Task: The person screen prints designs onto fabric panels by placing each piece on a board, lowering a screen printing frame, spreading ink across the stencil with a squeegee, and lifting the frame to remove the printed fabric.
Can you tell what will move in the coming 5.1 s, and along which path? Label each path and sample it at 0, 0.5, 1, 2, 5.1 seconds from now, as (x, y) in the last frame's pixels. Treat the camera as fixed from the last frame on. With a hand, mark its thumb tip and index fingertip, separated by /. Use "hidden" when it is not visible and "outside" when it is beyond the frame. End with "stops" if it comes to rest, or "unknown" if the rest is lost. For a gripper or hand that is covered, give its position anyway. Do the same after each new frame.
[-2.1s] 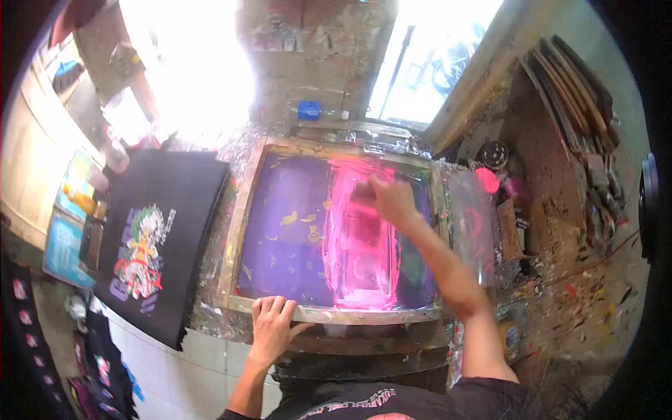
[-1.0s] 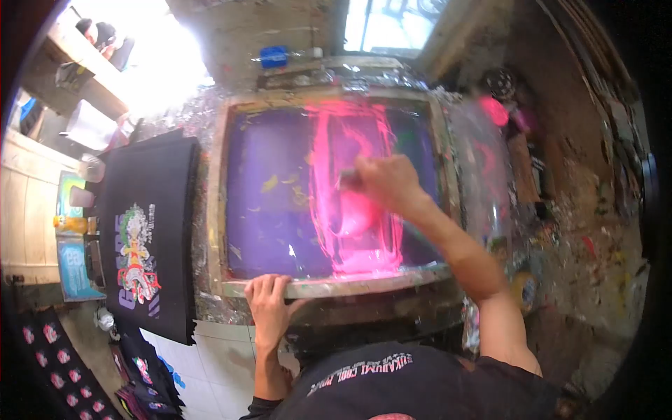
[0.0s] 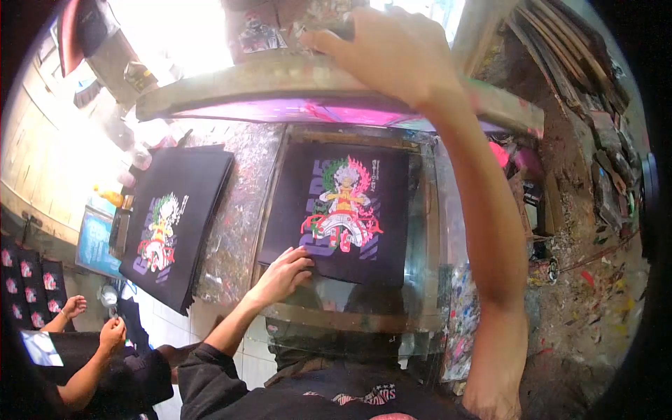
wooden screen printing frame: (336, 105) (321, 77) (328, 70) (337, 70) hidden
clear plastic film with pink print: (467, 204) (467, 204) (467, 204) (366, 200) hidden
black printed fabric panel: (338, 212) (233, 247) (137, 238) (65, 329) hidden
black printed fabric panel: hidden hidden (293, 223) (344, 198) hidden
left hand: (309, 275)/(311, 264) (219, 261)/(206, 243) (195, 247)/(186, 221) (347, 248)/(339, 216) unknown
right hand: (320, 45)/(374, 52) outside (347, 1)/outside outside unknown

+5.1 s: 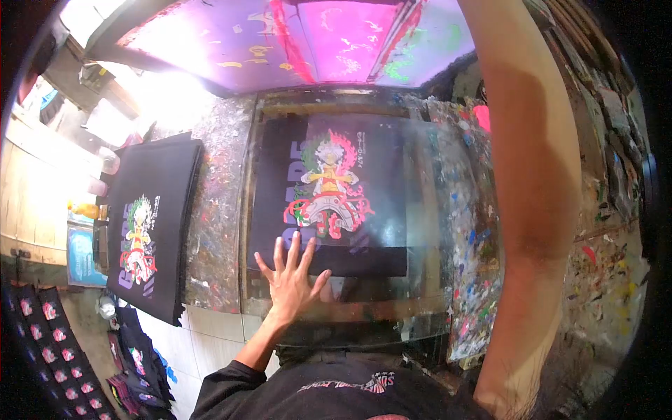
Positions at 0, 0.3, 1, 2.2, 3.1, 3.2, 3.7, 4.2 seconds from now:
wooden screen printing frame: hidden (314, 38) (311, 202) (325, 210) (306, 26) (307, 40) (299, 29) (323, 38)
clear plastic film with pink print: hidden (410, 178) (476, 191) stops
black printed fabric panel: hidden (327, 199) hidden hidden (196, 188) (169, 209) (170, 224) (170, 224)

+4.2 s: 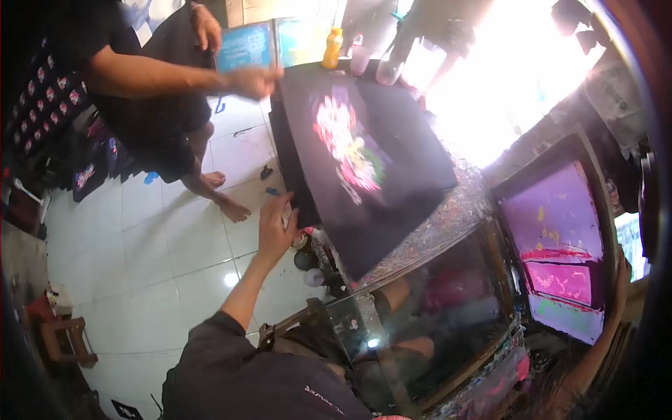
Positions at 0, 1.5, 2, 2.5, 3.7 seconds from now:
wooden screen printing frame: (551, 247) (580, 268) (584, 277) (575, 263) (573, 259)
clear plastic film with pink print: (494, 394) hidden hidden hidden (471, 319)
black printed fabric panel: hidden (450, 323) (457, 321) (476, 316) (462, 309)
left hand: (290, 209)/(290, 199) (407, 391)/(435, 390) (510, 293)/(509, 274) (487, 397)/(491, 396) (447, 344)/(459, 319)
right hand: (620, 264)/(624, 248) (621, 232)/(628, 219) (617, 239)/(620, 235) (610, 222)/(619, 210) (618, 237)/(622, 238)

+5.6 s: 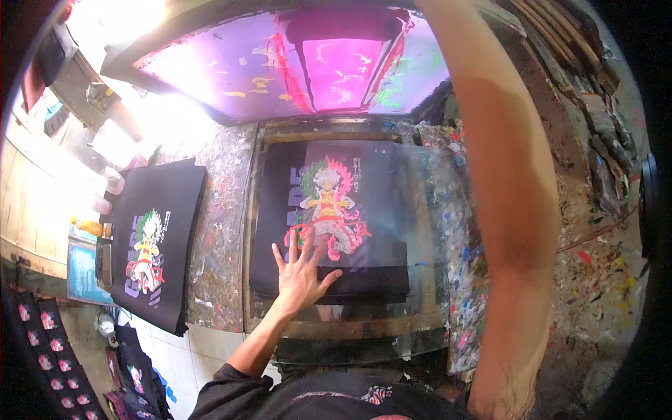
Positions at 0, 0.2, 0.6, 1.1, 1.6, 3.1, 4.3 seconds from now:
wooden screen printing frame: hidden (305, 65) (314, 201) (312, 220) (314, 215) (279, 76) (311, 76)
small squeegee: hidden hidden (324, 217) (343, 252) (333, 158) hidden hidden
clear plastic film with pink print: hidden (374, 199) (468, 194) (468, 194) (468, 194) (468, 194) (371, 199)
black printed fabric panel: hidden (330, 224) (330, 224) hidden hidden (297, 235) (143, 271)

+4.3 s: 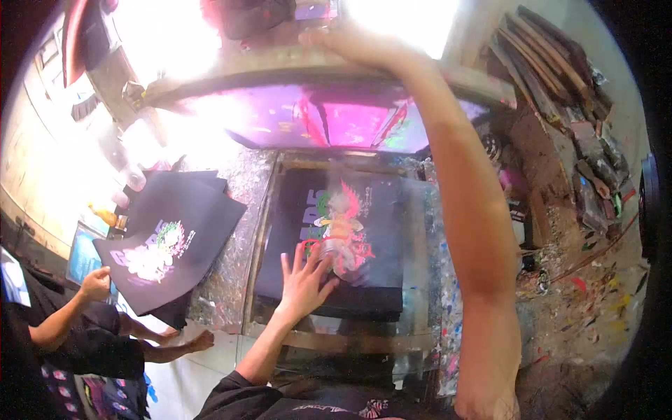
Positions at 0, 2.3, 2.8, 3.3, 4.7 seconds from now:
wooden screen printing frame: (331, 110) hidden hidden (323, 106) (320, 234)
clear plastic film with pink print: (376, 229) hidden hidden (372, 226) (455, 229)

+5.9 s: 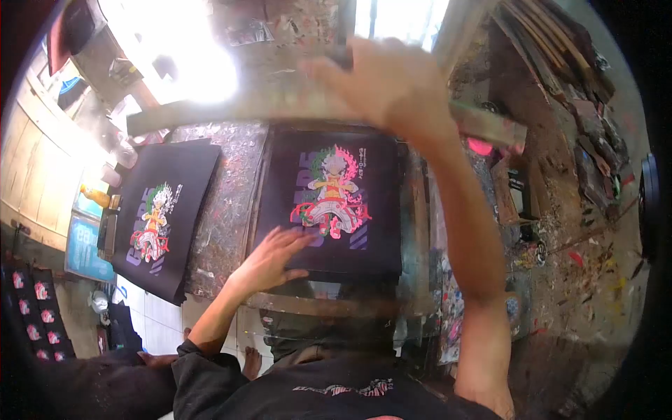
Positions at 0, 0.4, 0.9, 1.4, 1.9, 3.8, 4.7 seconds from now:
wooden screen printing frame: (326, 110) (320, 69) (306, 67) (313, 73) (327, 59) (322, 65) (318, 198)
small squeegee: (346, 55) (347, 36) (348, 15) outside hidden hidden (349, 199)
clear plastic film with pink print: (455, 193) (455, 193) (455, 193) (458, 191) (371, 191) (383, 193) (472, 191)
black printed fabric panel: (331, 199) (292, 213) (146, 237) (150, 231) (150, 231) hidden hidden
left hand: (304, 260)/(304, 244) (238, 266)/(237, 255) (118, 275)/(91, 268) (468, 270)/(481, 240) (339, 262)/(327, 227) (396, 236)/(387, 203) (289, 281)/(273, 268)
right hand: (311, 72)/(363, 71) outside outside (310, 8)/(355, 6) outside (312, 5)/outside (339, 202)/(349, 197)

